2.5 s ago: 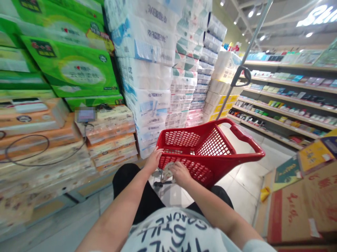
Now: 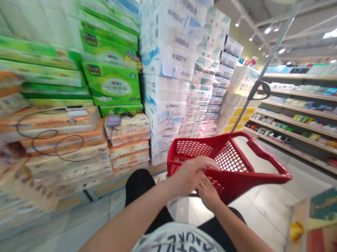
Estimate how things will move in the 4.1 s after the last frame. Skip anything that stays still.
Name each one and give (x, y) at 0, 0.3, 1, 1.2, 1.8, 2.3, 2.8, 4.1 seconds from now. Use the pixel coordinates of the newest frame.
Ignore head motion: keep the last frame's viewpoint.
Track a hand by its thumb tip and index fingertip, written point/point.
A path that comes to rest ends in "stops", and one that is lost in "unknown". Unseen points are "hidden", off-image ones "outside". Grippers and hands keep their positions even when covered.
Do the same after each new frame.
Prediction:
small red shopping cart: (215, 170) (211, 172) (211, 170) (211, 170) (211, 169) stops
crumpled whitish cleaning cloth: hidden (195, 179) (185, 176) (188, 176) (177, 180) (180, 175) (185, 177) (203, 184)
left hand: (196, 180)/(202, 176) (184, 163)/(187, 165) (182, 163)/(183, 166) (182, 162)/(183, 166) (182, 162)/(182, 165) (182, 162)/(182, 165) (182, 161)/(182, 164) (190, 164)/(192, 159)

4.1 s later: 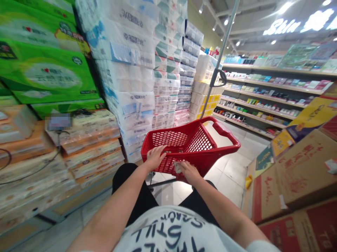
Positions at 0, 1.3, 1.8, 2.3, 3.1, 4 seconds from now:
crumpled whitish cleaning cloth: (178, 167) (183, 167) (180, 167) (172, 166) (158, 166) hidden
right hand: (182, 171)/(176, 164) (188, 169)/(184, 163) (187, 169)/(182, 164) unknown

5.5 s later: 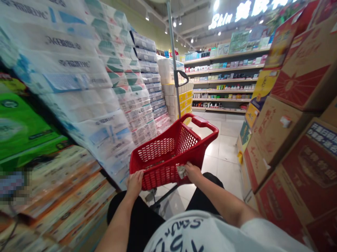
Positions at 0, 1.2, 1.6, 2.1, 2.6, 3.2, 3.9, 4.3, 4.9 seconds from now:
crumpled whitish cleaning cloth: (181, 171) (176, 166) (167, 170) (157, 175) (152, 179) (158, 182) (147, 183) (152, 184) (171, 178)
right hand: (185, 172)/(183, 167) (181, 166)/(178, 164) (171, 170)/(168, 168) (162, 175)/(158, 173) (156, 179)/(152, 177) (160, 182)/(156, 180) (147, 187)/(146, 186) (155, 188)/(155, 187) (172, 182)/(169, 183)

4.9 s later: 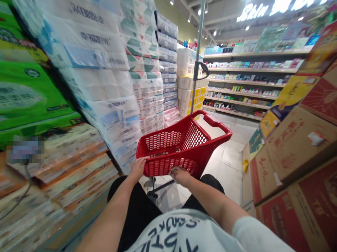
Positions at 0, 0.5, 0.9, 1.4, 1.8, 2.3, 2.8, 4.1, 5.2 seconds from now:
small red shopping cart: (176, 152) (175, 151) (176, 150) (179, 150) (181, 149) (186, 149) (191, 139) (182, 146) (182, 146)
crumpled whitish cleaning cloth: (174, 173) (183, 172) (185, 168) (194, 167) (217, 146) (213, 144) (200, 142) (160, 142) (166, 142)
left hand: (145, 160)/(149, 159) (146, 160)/(149, 159) (170, 152)/(173, 149) (176, 153)/(179, 152) (175, 152)/(176, 151) (173, 144)/(174, 145) (189, 141)/(190, 132) (161, 141)/(162, 141) (171, 135)/(166, 142)
right hand: (174, 177)/(170, 177) (184, 175)/(179, 171) (187, 172)/(185, 165) (196, 167)/(194, 164) (225, 148)/(217, 143) (219, 145)/(217, 143) (208, 144)/(201, 137) (181, 135)/(181, 141) (181, 131)/(181, 136)

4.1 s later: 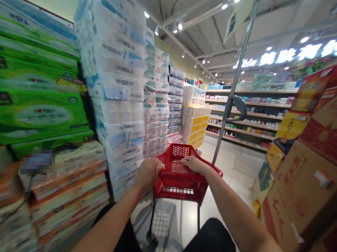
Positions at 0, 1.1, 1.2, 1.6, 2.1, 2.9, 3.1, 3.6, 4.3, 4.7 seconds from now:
crumpled whitish cleaning cloth: (160, 165) (165, 166) (166, 166) (167, 167) (164, 168) (161, 171) (161, 169) (159, 185) (168, 172) (159, 172)
left hand: (160, 164)/(162, 165) (170, 159)/(165, 166) (169, 163)/(168, 163) (169, 159)/(167, 163) (170, 161)/(167, 166) (162, 169)/(163, 165) (163, 162)/(160, 168) (171, 165)/(168, 170) (168, 170)/(168, 170) (158, 165)/(162, 160)
right hand: (180, 160)/(180, 166) (181, 156)/(181, 161) (181, 156)/(181, 162) (181, 157)/(183, 163) (182, 158)/(183, 163) (180, 159)/(181, 165) (180, 158)/(180, 165) (185, 159)/(188, 167) stops

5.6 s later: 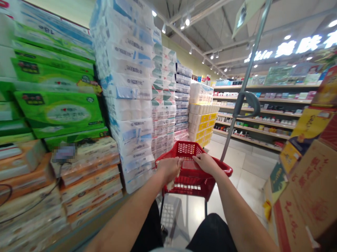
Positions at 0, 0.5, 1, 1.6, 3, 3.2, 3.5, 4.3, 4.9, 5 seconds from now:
crumpled whitish cleaning cloth: (171, 183) (168, 185) (174, 182) (166, 182) (160, 168) (159, 166) (157, 164) (161, 167) stops
left hand: (182, 162)/(178, 166) (180, 163)/(177, 165) (179, 163)/(176, 166) (175, 161)/(171, 166) (160, 156)/(161, 161) unknown

